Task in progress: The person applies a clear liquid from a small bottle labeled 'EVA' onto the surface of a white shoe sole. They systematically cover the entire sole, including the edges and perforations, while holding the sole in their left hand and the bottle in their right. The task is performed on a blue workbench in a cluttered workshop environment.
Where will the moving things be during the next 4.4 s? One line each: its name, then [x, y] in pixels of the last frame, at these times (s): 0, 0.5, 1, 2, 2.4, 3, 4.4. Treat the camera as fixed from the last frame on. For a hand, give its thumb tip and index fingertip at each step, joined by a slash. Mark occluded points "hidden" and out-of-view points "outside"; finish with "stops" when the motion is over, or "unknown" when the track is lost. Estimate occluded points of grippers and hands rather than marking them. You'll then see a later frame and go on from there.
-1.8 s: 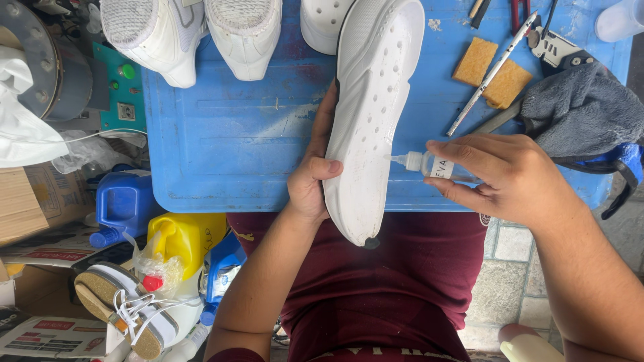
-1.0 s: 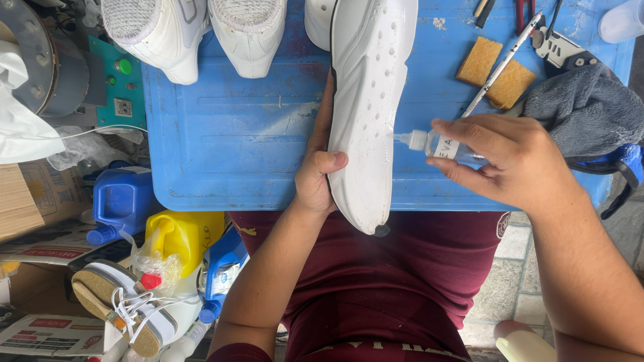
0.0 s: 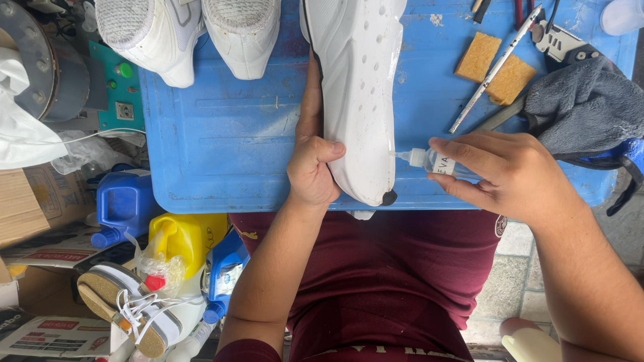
white perforated shoe sole: [358, 80] [357, 80] [356, 77] [354, 75] [354, 79] [377, 172] [498, 54]
small clear bottle labeled EVA: [441, 163] [441, 170] [440, 176] [442, 183] [443, 156] [532, 105] [551, 170]
left hand: [333, 157]/[321, 55] [336, 156]/[319, 56] [335, 156]/[316, 55] [331, 152]/[313, 53] [331, 150]/[316, 50] [315, 165]/[385, 126] [406, 36]/[403, 32]
right hand: [433, 178]/[437, 146] [433, 186]/[432, 154] [435, 192]/[432, 159] [438, 198]/[433, 167] [435, 170]/[439, 140] [518, 132]/[513, 104] [512, 180]/[525, 178]

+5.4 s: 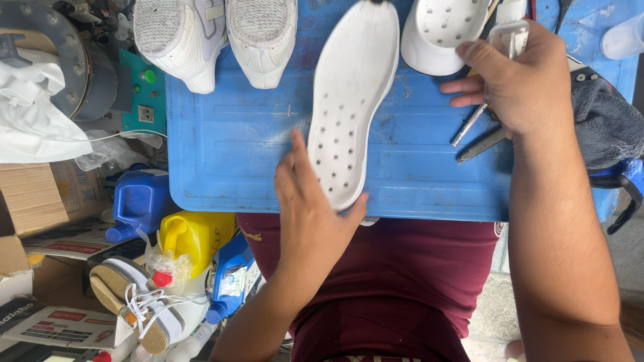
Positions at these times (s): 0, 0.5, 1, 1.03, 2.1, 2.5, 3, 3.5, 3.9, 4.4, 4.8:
white perforated shoe sole: [443, 30] [422, 43] stops
white perforated shoe sole: [349, 104] [336, 158] [324, 210] [324, 213] [309, 223] [308, 226] [307, 226] [315, 221] [322, 218] [322, 210] [321, 209]
small clear bottle labeled EVA: [509, 32] [445, 115] [403, 112] [403, 114] [423, 139] [408, 134] [405, 139] [404, 145] [408, 142] [402, 159] [402, 160]
left hand: [364, 197]/[290, 134] [338, 257]/[285, 206] [284, 261]/[331, 238] [286, 254]/[335, 235] [287, 224]/[313, 190] [288, 221]/[311, 192] [288, 219]/[312, 195] [300, 229]/[313, 190] [310, 237]/[327, 205] [305, 232]/[327, 207] [305, 226]/[331, 203]
right hand: [466, 44]/[470, 35] [405, 122]/[419, 108] [366, 132]/[384, 123] [365, 134]/[384, 124] [406, 152]/[425, 119] [399, 149]/[403, 114] [400, 154]/[404, 125] [398, 161]/[402, 131] [400, 161]/[405, 130] [399, 178]/[398, 147] [398, 176]/[398, 145]

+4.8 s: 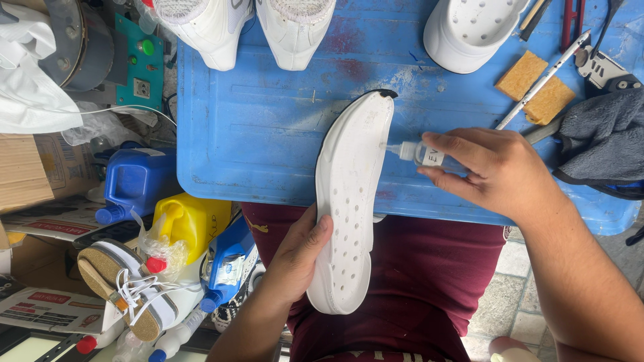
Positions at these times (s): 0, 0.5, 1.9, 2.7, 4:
white perforated shoe sole: [347, 201] [349, 201] [366, 137] stops
small clear bottle labeled EVA: [431, 155] [428, 166] [456, 139] [451, 152] [444, 171]
left hand: [324, 218]/[347, 195] [329, 221]/[346, 196] [337, 184]/[361, 156] [332, 183]/[359, 155] [332, 177]/[359, 152]
right hand: [425, 171]/[429, 139] [423, 185]/[426, 151] [444, 156]/[460, 118] [441, 171]/[450, 137] [439, 189]/[438, 155]

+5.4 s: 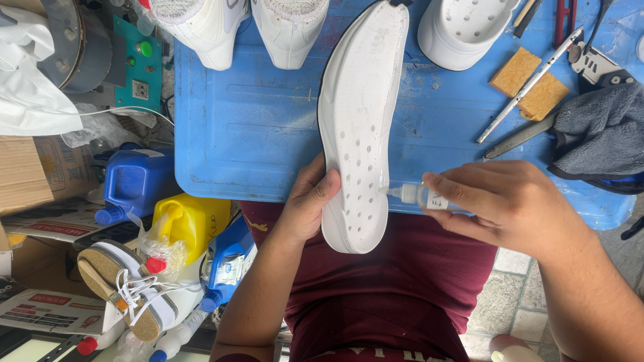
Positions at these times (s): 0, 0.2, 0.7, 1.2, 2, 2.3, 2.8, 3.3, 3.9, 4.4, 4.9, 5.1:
white perforated shoe sole: [358, 129] [359, 128] [363, 121] [360, 103] [359, 98] [364, 97] [355, 88] [352, 86] [339, 94] [318, 117] [310, 171] [321, 181]
small clear bottle labeled EVA: [435, 197] [439, 190] [439, 182] [441, 177] [440, 176] [443, 169] [437, 167] [440, 172] [441, 156] [447, 151] stops
left hand: [330, 175]/[355, 147] [334, 176]/[355, 146] [337, 173]/[357, 141] [337, 155]/[359, 122] [349, 152]/[361, 114] [352, 162]/[362, 114] [351, 161]/[359, 114] [349, 167]/[357, 126] [347, 176]/[355, 134] [349, 176]/[336, 125] [275, 124]/[325, 110] [279, 123]/[338, 116]
right hand: [432, 212]/[430, 181] [434, 206]/[435, 177] [436, 196]/[439, 168] [436, 191]/[438, 162] [435, 191]/[439, 163] [436, 185]/[442, 157] [433, 184]/[435, 154] [435, 186]/[438, 155] [433, 171]/[440, 143] [440, 165]/[450, 135] stops

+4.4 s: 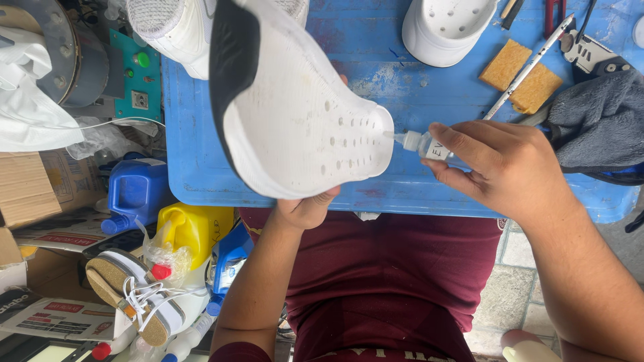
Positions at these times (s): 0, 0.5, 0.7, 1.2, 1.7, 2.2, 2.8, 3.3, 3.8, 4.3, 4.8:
white perforated shoe sole: [302, 121] [296, 176] [309, 185] [308, 209] [318, 215] [318, 211] [331, 203] [337, 193] [335, 186] stops
small clear bottle labeled EVA: [436, 148] [436, 147] [438, 146] [435, 134] [434, 144] [433, 145] [438, 141] [430, 137] [425, 130] [421, 149] [422, 139]
left hand: [337, 179]/[321, 127] [258, 130]/[308, 113] [263, 128]/[322, 118] [286, 179]/[301, 155] [296, 189]/[310, 164] [287, 187]/[340, 189] [258, 257]/[322, 176] [292, 265]/[323, 181] [295, 245]/[322, 165] [288, 244]/[319, 163] [288, 242]/[319, 161]
right hand: [430, 162]/[438, 132] [432, 164]/[437, 133] [433, 161]/[440, 132] [434, 151]/[440, 120] [430, 160]/[438, 129] [426, 159]/[435, 126] [428, 155]/[442, 123] [421, 154]/[433, 120] [415, 151]/[426, 116] [415, 166]/[419, 131] [416, 161]/[422, 127]

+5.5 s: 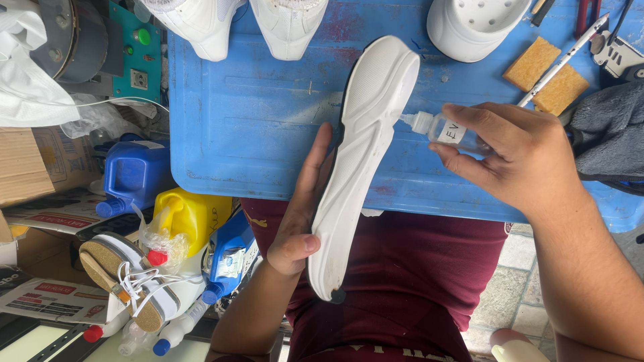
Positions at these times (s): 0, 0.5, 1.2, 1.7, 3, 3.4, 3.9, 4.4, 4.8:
white perforated shoe sole: [358, 166] [356, 151] [355, 146] [361, 144] [359, 134] [359, 136] [356, 117] [351, 110] [344, 101]
small clear bottle labeled EVA: [449, 131] [451, 129] [448, 145] [447, 153] [440, 167] [436, 183] [433, 179] [437, 170] [432, 177]
left hand: [319, 243]/[321, 131] [303, 220]/[337, 127] [302, 221]/[335, 123] [308, 218]/[336, 112] [342, 190]/[332, 103] [342, 193]/[332, 104] [342, 184]/[318, 80] [336, 185]/[314, 82] [336, 179]/[299, 80]
right hand: [435, 148]/[451, 112] [439, 150]/[454, 112] [436, 163]/[450, 128] [436, 171]/[446, 136] [432, 181]/[440, 151] [430, 196]/[433, 168] [429, 192]/[432, 163] [430, 185]/[435, 156] [428, 190]/[431, 163]

